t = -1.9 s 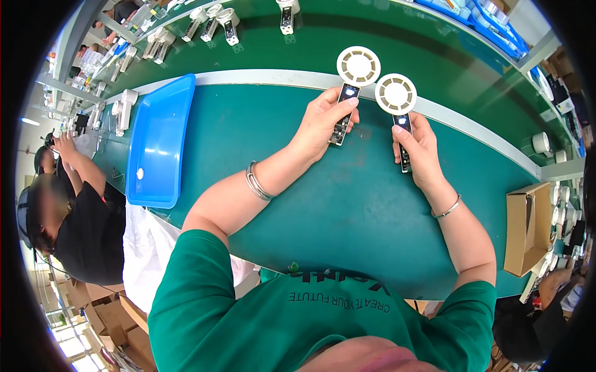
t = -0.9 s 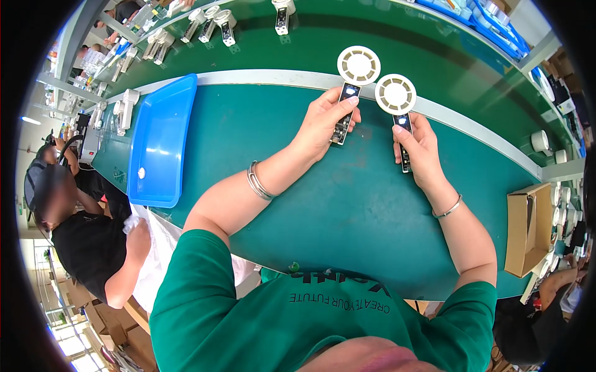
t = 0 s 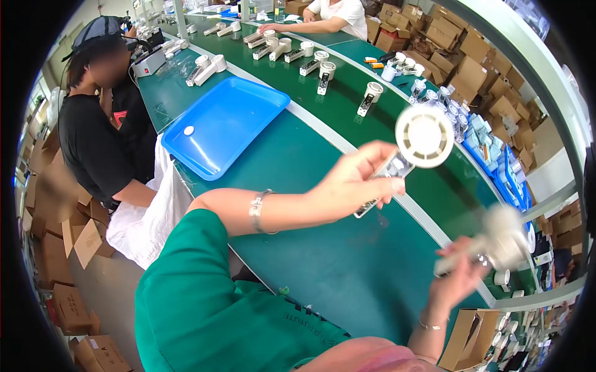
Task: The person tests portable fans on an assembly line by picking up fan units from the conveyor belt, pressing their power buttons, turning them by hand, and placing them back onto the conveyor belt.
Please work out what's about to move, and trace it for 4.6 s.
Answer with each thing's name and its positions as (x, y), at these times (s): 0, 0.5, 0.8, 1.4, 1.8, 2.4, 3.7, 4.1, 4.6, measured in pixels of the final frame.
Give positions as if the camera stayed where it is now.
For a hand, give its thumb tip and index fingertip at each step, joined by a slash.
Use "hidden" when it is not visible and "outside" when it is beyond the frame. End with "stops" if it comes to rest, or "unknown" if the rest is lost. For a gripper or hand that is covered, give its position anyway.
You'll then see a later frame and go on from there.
white handheld fan: (410, 153) (302, 196) (300, 230) (294, 216) (285, 240) (286, 233) (305, 132) (333, 179) (405, 156)
white handheld fan: (492, 246) (414, 277) (397, 287) (414, 279) (412, 292) (411, 301) (540, 324) (522, 342) (444, 185)
left hand: (396, 185)/(399, 164) (289, 216)/(297, 189) (282, 238)/(295, 218) (272, 229)/(286, 207) (262, 245)/(281, 229) (259, 237)/(274, 221) (262, 180)/(274, 147) (350, 216)/(356, 176) (400, 167)/(398, 156)
right hand: (464, 250)/(471, 241) (404, 299)/(410, 284) (395, 306)/(400, 296) (403, 305)/(417, 284) (397, 317)/(407, 296) (406, 323)/(414, 313) (500, 340)/(517, 315) (503, 312)/(506, 304) (435, 196)/(434, 189)

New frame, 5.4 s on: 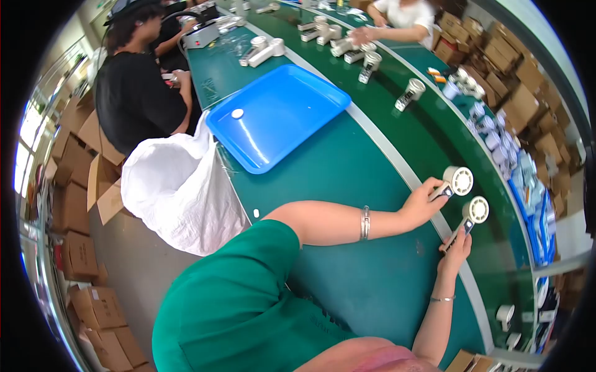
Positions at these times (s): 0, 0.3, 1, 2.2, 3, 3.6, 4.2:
white handheld fan: (451, 185) (452, 143) (430, 127) stops
white handheld fan: (470, 219) (487, 185) (461, 168) stops
white handheld fan: (506, 316) (506, 316) (506, 316) (510, 288) (442, 278) (446, 282) (448, 290)
left hand: (444, 199)/(444, 186) (451, 159)/(444, 146) (452, 188)/(455, 176) (450, 239)/(467, 228) (436, 290)/(442, 281) (447, 280)/(445, 283) (443, 294)/(442, 288)
right hand: (462, 227)/(458, 228) (477, 193)/(475, 201) (497, 225)/(503, 225) (507, 285)/(509, 284) (516, 321)/(523, 317) (507, 338)/(521, 331) (511, 339)/(512, 342)

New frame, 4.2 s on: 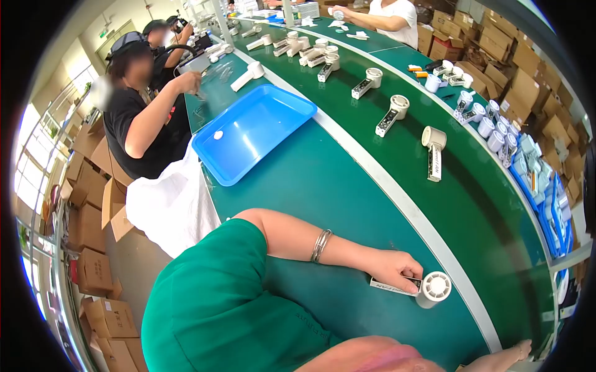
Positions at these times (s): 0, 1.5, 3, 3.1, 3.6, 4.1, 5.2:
white handheld fan: (421, 288) (408, 261) (424, 249) stops
white handheld fan: hidden (512, 296) (446, 288) stops
left hand: (412, 293)/(414, 287) (405, 266)/(410, 253) (415, 250)/(417, 239) stops
right hand: (527, 342)/(528, 344) (513, 298)/(520, 294) (436, 294)/(439, 283) (436, 294)/(438, 284) (431, 295)/(436, 284) (429, 296)/(437, 284) unknown

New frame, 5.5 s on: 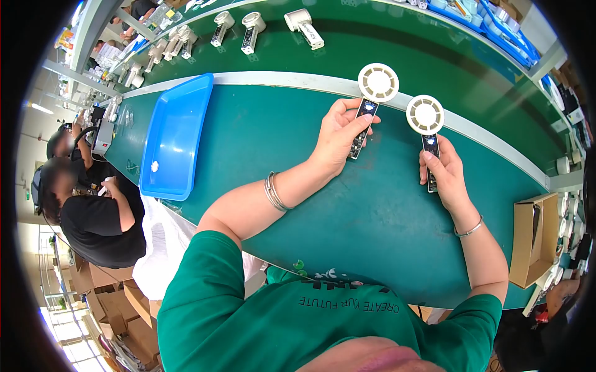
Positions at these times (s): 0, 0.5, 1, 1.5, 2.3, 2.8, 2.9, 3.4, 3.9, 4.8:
white handheld fan: (370, 103) (369, 103) (370, 103) (370, 103) (371, 104) (371, 103) (371, 103) (372, 102) (373, 103) (381, 115)

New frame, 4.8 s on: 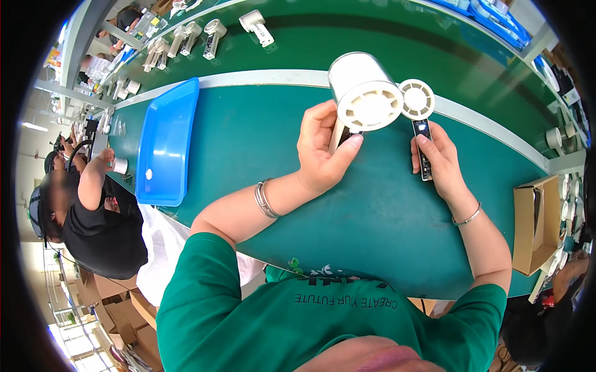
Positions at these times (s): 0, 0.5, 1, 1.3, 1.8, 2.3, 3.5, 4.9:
white handheld fan: (359, 104) (356, 96) (356, 95) (356, 94) (357, 94) (358, 94) (368, 114) (270, 196)
white handheld fan: (419, 119) (419, 119) (420, 118) (420, 118) (420, 118) (420, 120) (430, 124) (425, 208)
left hand: (352, 137)/(338, 102) (354, 126)/(339, 94) (353, 121)/(342, 92) (353, 120)/(344, 93) (354, 120)/(344, 91) (355, 119)/(345, 91) (357, 139)/(351, 117) (248, 213)/(257, 187)

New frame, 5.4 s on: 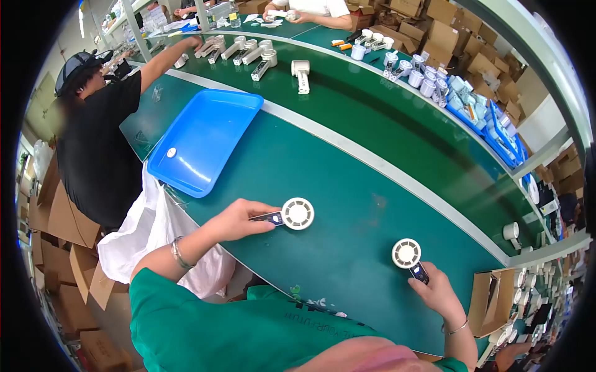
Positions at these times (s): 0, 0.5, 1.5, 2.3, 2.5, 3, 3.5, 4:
white handheld fan: (286, 217) (287, 202) (304, 187) (386, 122) (424, 109) (417, 107) (344, 53) (379, 82)
white handheld fan: (411, 261) (450, 253) (555, 284) (541, 206) (515, 185) (523, 196) (475, 166) (446, 152)
left hand: (272, 227)/(281, 209) (263, 228)/(269, 197) (387, 223)/(359, 169) (381, 179)/(345, 125) (408, 149)/(397, 111) (404, 157)/(390, 106) (342, 115)/(329, 60) (377, 94)/(378, 90)
right hand: (415, 280)/(421, 266) (434, 283)/(447, 262) (525, 258)/(540, 230) (511, 226)/(520, 202) (494, 209)/(501, 180) (483, 216)/(493, 200) (468, 203)/(487, 206) (450, 163)/(440, 170)

